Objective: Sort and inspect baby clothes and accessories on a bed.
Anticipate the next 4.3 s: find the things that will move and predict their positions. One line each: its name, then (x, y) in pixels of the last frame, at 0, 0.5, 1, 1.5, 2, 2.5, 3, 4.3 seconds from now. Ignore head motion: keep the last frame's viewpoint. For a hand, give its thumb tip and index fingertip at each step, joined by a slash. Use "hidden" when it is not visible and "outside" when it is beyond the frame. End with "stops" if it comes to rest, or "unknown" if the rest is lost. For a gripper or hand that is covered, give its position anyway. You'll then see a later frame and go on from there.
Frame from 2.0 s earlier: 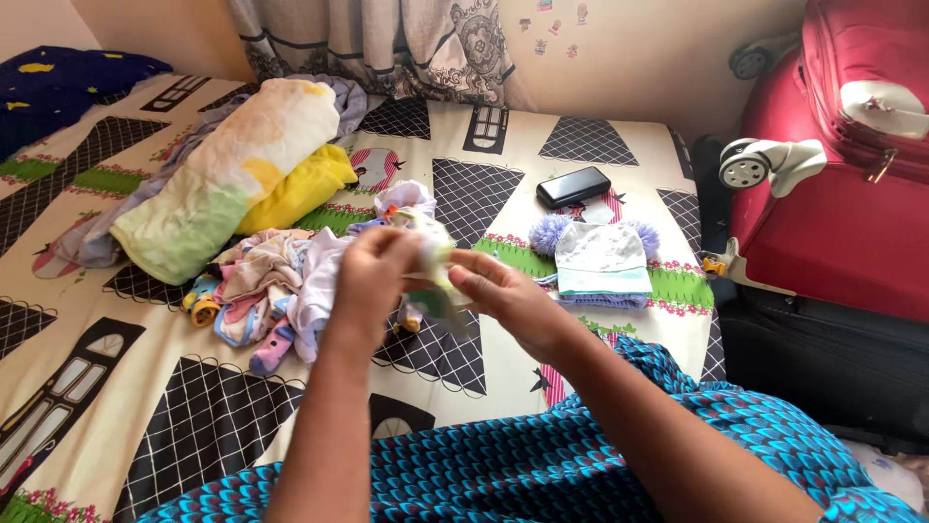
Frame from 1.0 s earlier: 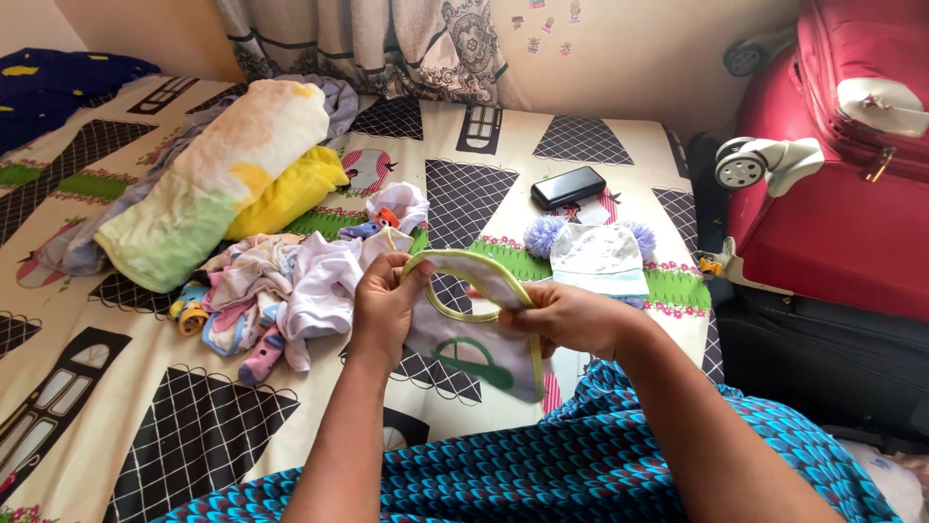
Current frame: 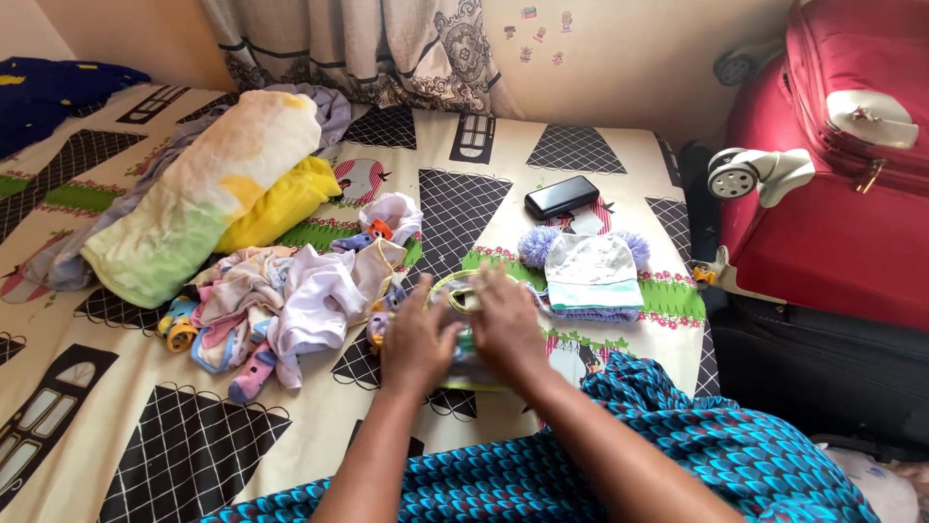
white patterned bib with yellow trim: (377, 267) (377, 267) (377, 267) (356, 263) (451, 279) (453, 362) (449, 363) (462, 334)
left hand: (458, 327)/(444, 289) (465, 349)/(436, 295) (444, 328)/(440, 301) (356, 288)/(370, 289) (366, 269)/(404, 289) (428, 292)/(455, 297) (437, 297)/(451, 304) (462, 313)/(451, 279)
right hand: (475, 310)/(476, 276) (467, 320)/(466, 299) (448, 305)/(443, 297) (366, 274)/(363, 258) (460, 221)/(465, 202) (472, 332)/(449, 292) (470, 296)/(480, 264) (464, 299)/(470, 268)

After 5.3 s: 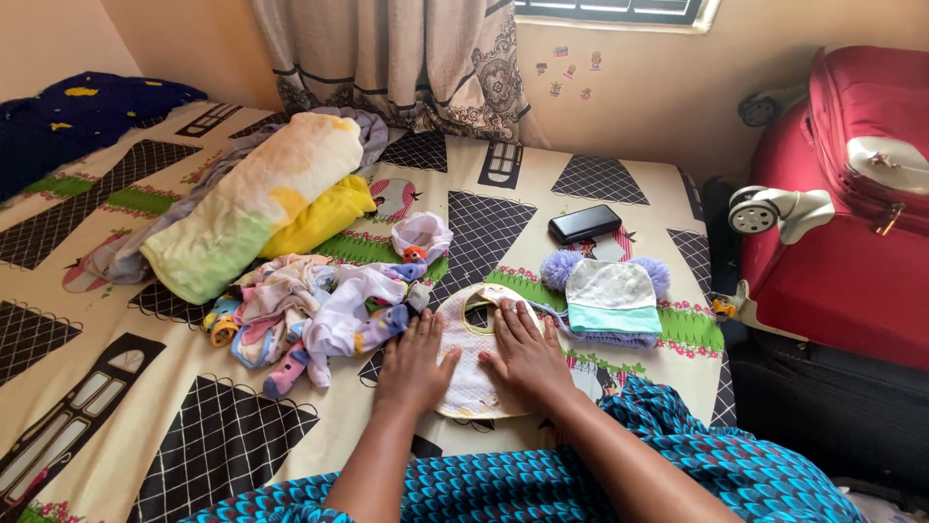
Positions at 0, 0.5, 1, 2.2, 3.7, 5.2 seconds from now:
white patterned bib with yellow trim: (475, 359) (410, 415) stops
white sleeveless baby vest: (345, 308) (345, 308) (354, 292) (346, 262) (404, 343) (487, 289)
left hand: (458, 349)/(435, 311) (418, 310)/(415, 310) (378, 326)/(363, 297) (305, 243)/(312, 250) (331, 234)/(382, 234) (439, 326)/(445, 297)
right hand: (483, 353)/(499, 309) (489, 349)/(488, 314) (452, 374)/(469, 323) (412, 233)/(412, 227) (374, 381)/(364, 342) (524, 320)/(516, 300)

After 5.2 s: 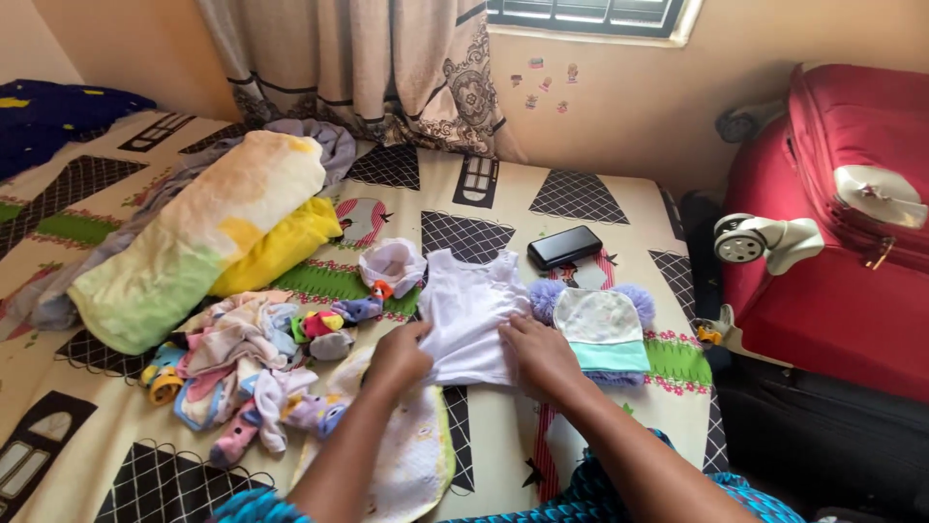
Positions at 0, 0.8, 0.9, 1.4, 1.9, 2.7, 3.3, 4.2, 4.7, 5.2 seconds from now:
white baby bloomers: (392, 264) (392, 264) (392, 264) (420, 247) (479, 341) (480, 357) (474, 383) (474, 340) (471, 336) (462, 340)
left hand: (420, 358)/(426, 323) (451, 317)/(422, 289) (430, 294)/(414, 281) (414, 242)/(413, 240) (457, 317)/(468, 302) (437, 355)/(442, 342) (433, 347)/(429, 330) (415, 297)/(402, 270) (478, 353)/(461, 302) (496, 370)/(441, 302)
right hand: (513, 348)/(504, 326) (478, 355)/(502, 309) (478, 354)/(502, 308) (484, 348)/(506, 302) (523, 308)/(483, 285) (517, 303)/(499, 298) (503, 340)/(523, 341) (518, 301)/(529, 278) (481, 337)/(485, 304) (476, 327)/(486, 293)

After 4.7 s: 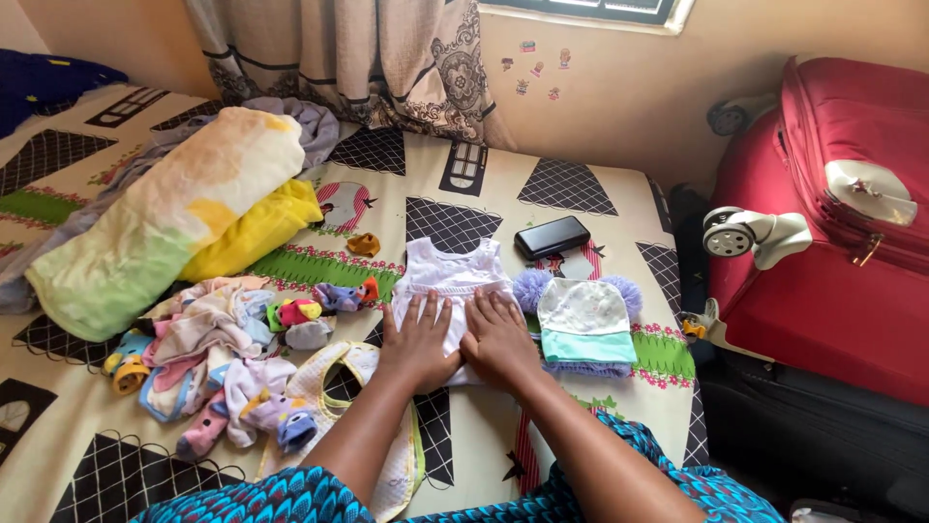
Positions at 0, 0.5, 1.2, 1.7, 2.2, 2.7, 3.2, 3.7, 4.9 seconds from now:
white baby bloomers: (456, 331) (446, 335) (444, 350) (439, 362) stops
blue-trimmed bib with baseball print: (174, 391) (174, 391) (174, 391) (177, 379) (181, 366) (184, 354) (150, 326) (294, 267) (253, 310)
pink animal rattle sock: (203, 430) (203, 430) (203, 430) (203, 430) (203, 430) (203, 430) (203, 430) (381, 335) (177, 520)
left hand: (463, 348)/(447, 296) (481, 365)/(426, 296) (425, 386)/(395, 318) (266, 399)/(246, 387) (189, 373)/(191, 364) (177, 370)/(170, 374) (63, 282)/(38, 288) (235, 307)/(252, 282) (106, 303)/(210, 274)
right hand: (467, 332)/(471, 298) (461, 322)/(472, 287) (475, 338)/(493, 300) (436, 364)/(454, 317) (351, 376)/(345, 362) (200, 425)/(192, 394) (74, 296)/(88, 285) (296, 195)/(292, 203) (270, 297)/(261, 270)

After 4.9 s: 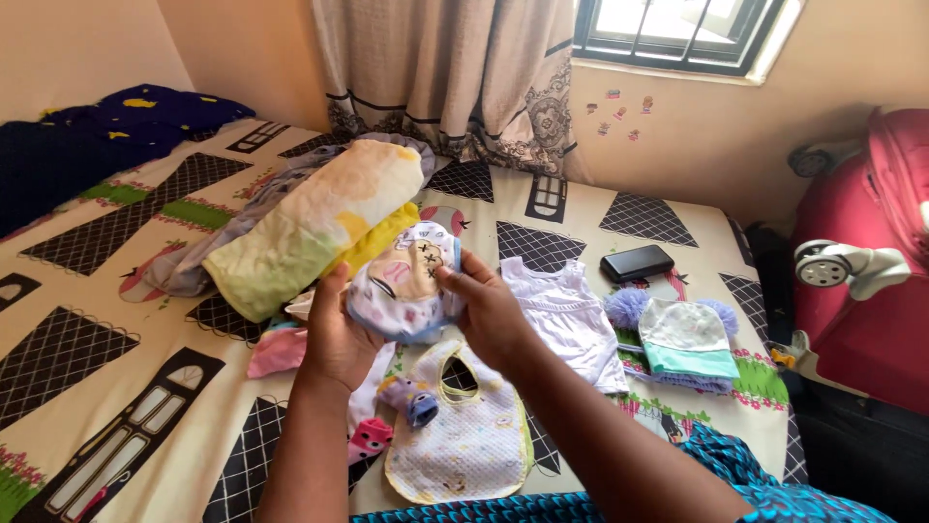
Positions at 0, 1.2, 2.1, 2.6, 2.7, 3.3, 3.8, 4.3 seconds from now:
blue-trimmed bib with baseball print: (406, 285) (432, 342) (429, 341) (429, 352) (429, 350) (437, 355) (439, 356) (452, 300)
left hand: (335, 262)/(390, 250) (379, 296)/(388, 275) (382, 291)/(372, 266) (414, 314)/(422, 322) (417, 320)/(423, 330) (403, 314)/(389, 302) (405, 320)/(406, 306) (421, 417)/(417, 372)
right hand: (444, 268)/(431, 249) (428, 306)/(436, 303) (425, 304)/(426, 316) (421, 315)/(416, 308) (420, 317)/(416, 308) (427, 332)/(432, 332) (427, 311)/(432, 321) (447, 256)/(438, 241)

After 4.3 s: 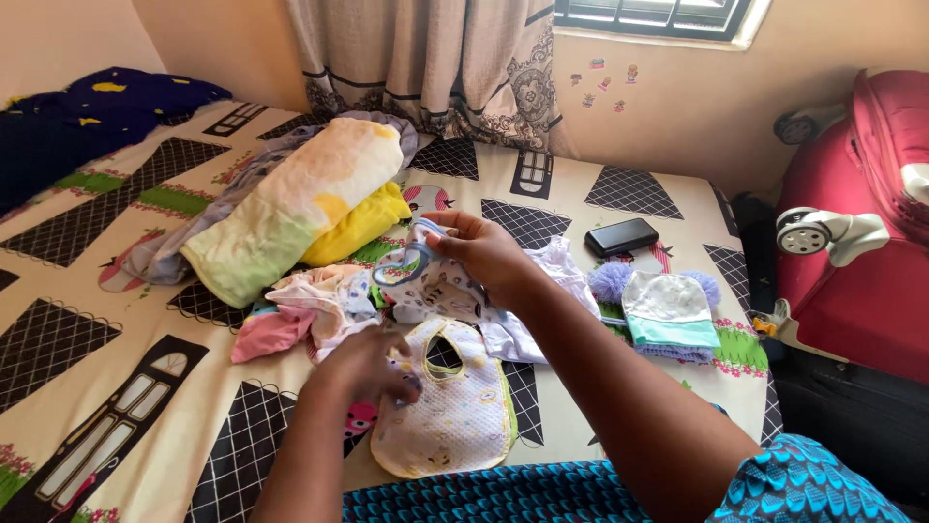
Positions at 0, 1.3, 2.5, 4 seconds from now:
blue-trimmed bib with baseball print: (433, 280) (398, 388) (425, 392) (426, 401)
left hand: (409, 400)/(405, 355) (385, 354)/(369, 364) (410, 322)/(403, 325) (388, 322)/(391, 320)
right hand: (429, 235)/(420, 220) (414, 358)/(401, 343) (453, 335)/(445, 301) (414, 372)/(438, 316)

